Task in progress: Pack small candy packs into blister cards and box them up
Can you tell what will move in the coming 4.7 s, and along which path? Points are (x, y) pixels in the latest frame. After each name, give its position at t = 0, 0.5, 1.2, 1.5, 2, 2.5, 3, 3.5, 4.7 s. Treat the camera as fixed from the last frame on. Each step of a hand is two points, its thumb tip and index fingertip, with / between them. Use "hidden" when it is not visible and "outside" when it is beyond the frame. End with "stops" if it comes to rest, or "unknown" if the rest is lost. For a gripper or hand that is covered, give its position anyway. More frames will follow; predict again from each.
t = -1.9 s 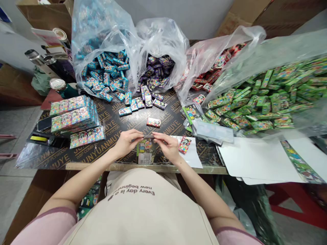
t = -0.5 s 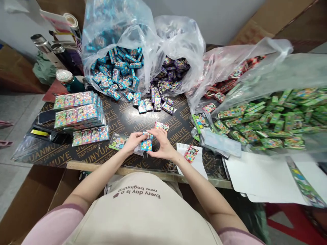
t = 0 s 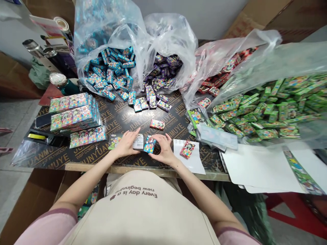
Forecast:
purple candy pack: (164, 105) (164, 105) (151, 136) (147, 127) (148, 130) (148, 131) (150, 133) (148, 136) hidden
left hand: (139, 152)/(141, 128) (140, 151)/(140, 125) (146, 131)/(147, 131) (147, 131)/(144, 126) (146, 127)/(143, 118) (147, 128)/(142, 120) (146, 130)/(145, 124) (148, 132)/(146, 124) (142, 151)/(152, 140)
right hand: (151, 152)/(151, 137) (147, 147)/(148, 131) (155, 138)/(151, 126) (150, 138)/(154, 128) (155, 132)/(154, 128) (154, 131)/(156, 125) (155, 134)/(155, 129) (152, 141)/(152, 127) (154, 132)/(161, 115)

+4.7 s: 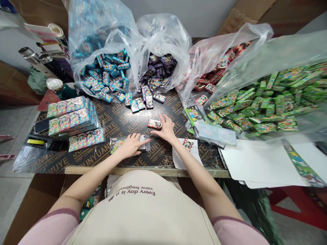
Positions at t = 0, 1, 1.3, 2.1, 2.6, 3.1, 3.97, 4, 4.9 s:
green printed card in clear sleeve: (129, 145) (129, 143) (133, 143) (132, 144) (132, 144) (131, 144) (149, 142) (149, 142) (149, 151)
red candy pack: (155, 124) (155, 133) (151, 141) hidden hidden hidden hidden hidden hidden
green candy pack: hidden hidden hidden (216, 115) (159, 136) (156, 133) hidden hidden hidden
left hand: (140, 152)/(149, 140) (140, 149)/(142, 127) (143, 149)/(145, 126) (142, 149)/(149, 141) (161, 141)/(157, 138) (149, 148)/(146, 129) (143, 130)/(145, 128) (141, 129)/(146, 129) (147, 131)/(145, 129)
right hand: (152, 132)/(158, 114) (157, 140)/(153, 125) (150, 150)/(145, 133) (216, 120)/(221, 117) (160, 137)/(157, 130) (156, 141)/(156, 123) (156, 123)/(158, 118) (156, 123)/(157, 119) (154, 130)/(155, 130)

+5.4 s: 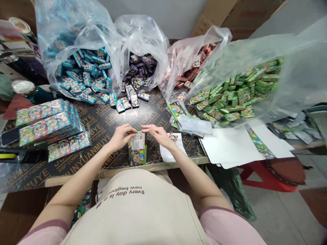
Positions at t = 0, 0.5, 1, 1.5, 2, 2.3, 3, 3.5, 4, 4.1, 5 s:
green printed card in clear sleeve: (137, 148) (138, 147) (137, 148) (135, 150) (128, 146) (124, 143) (134, 148) (131, 150) (129, 150) (129, 150) (67, 146)
left hand: (135, 133)/(138, 133) (134, 133)/(140, 132) (135, 133)/(137, 133) (137, 134)/(133, 135) (125, 135)/(126, 129) (130, 157)/(136, 145) (136, 135)/(135, 132) (131, 134)/(133, 134) (132, 135)/(129, 136) (133, 135)/(129, 135) (88, 148)/(81, 136)
right hand: (148, 129)/(142, 130) (165, 133)/(165, 134) (158, 128)/(161, 129) (136, 132)/(139, 131) (160, 132)/(161, 131) (167, 132)/(168, 132) (170, 131)/(168, 132) (134, 127)/(137, 118) (131, 132)/(126, 124) (131, 132)/(127, 124) (159, 120)/(162, 113)

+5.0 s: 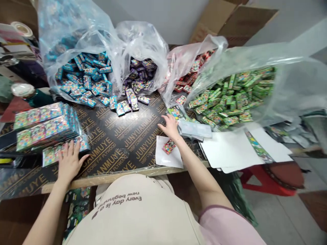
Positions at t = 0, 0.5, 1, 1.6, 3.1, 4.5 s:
grey-backed stack of plastic sleeves: (195, 130) (193, 128) (197, 141) (200, 119) hidden hidden
green printed card in clear sleeve: hidden hidden hidden hidden (125, 146) (126, 137)
left hand: (86, 153)/(79, 140) (105, 145)/(105, 136) (114, 145)/(114, 138) (116, 145)/(116, 140) (128, 148)/(135, 136) (123, 131)/(122, 139)
right hand: (158, 123)/(162, 117) (193, 134)/(197, 120) (200, 133)/(202, 127) (206, 117)/(202, 117) (130, 139)/(138, 134) (131, 145)/(129, 139)

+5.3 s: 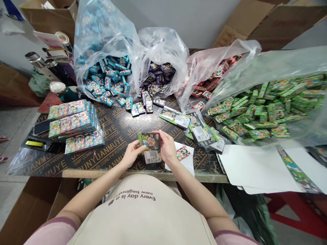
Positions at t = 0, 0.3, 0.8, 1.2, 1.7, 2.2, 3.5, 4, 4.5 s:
green printed card in clear sleeve: (150, 147) (148, 151) (144, 153) (144, 155) (145, 156) (136, 149) (133, 147) (133, 146) (126, 146)
blue candy pack: (135, 110) (135, 110) (135, 110) (135, 110) (135, 110) (135, 110) (133, 125) (150, 128) (153, 134)
left hand: (148, 148)/(148, 142) (148, 147)/(149, 145) (140, 138)/(141, 137) (144, 141)/(144, 140) (146, 146)/(145, 148) (123, 135)/(122, 136) (70, 147)/(45, 148) (144, 156)/(144, 138) (141, 150)/(140, 132)
right hand: (161, 128)/(153, 132) (159, 131)/(156, 134) (153, 136)/(151, 134) (154, 141)/(152, 139) (155, 145)/(153, 143) (143, 148)/(141, 142) (135, 129)/(132, 118) (151, 134)/(149, 121) (154, 141)/(155, 125)

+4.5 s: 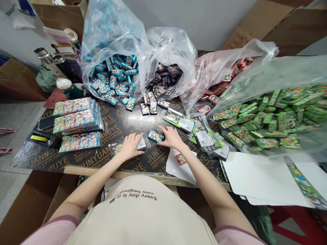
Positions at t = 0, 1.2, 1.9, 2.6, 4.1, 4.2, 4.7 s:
blue candy pack: (156, 136) (152, 144) (155, 146) hidden hidden hidden hidden
purple candy pack: (145, 109) (145, 109) (145, 109) (144, 110) (152, 141) (152, 142) hidden
left hand: (142, 152)/(143, 134) (143, 151)/(143, 128) (145, 155)/(145, 129) (145, 155)/(151, 135) (145, 151)/(146, 126) (145, 151)/(147, 127) (146, 148)/(151, 130)
right hand: (157, 143)/(158, 127) (154, 152)/(148, 135) (155, 154)/(146, 136) (144, 115)/(143, 104) (155, 150)/(148, 133) (154, 150)/(148, 132) (192, 110)/(193, 101)

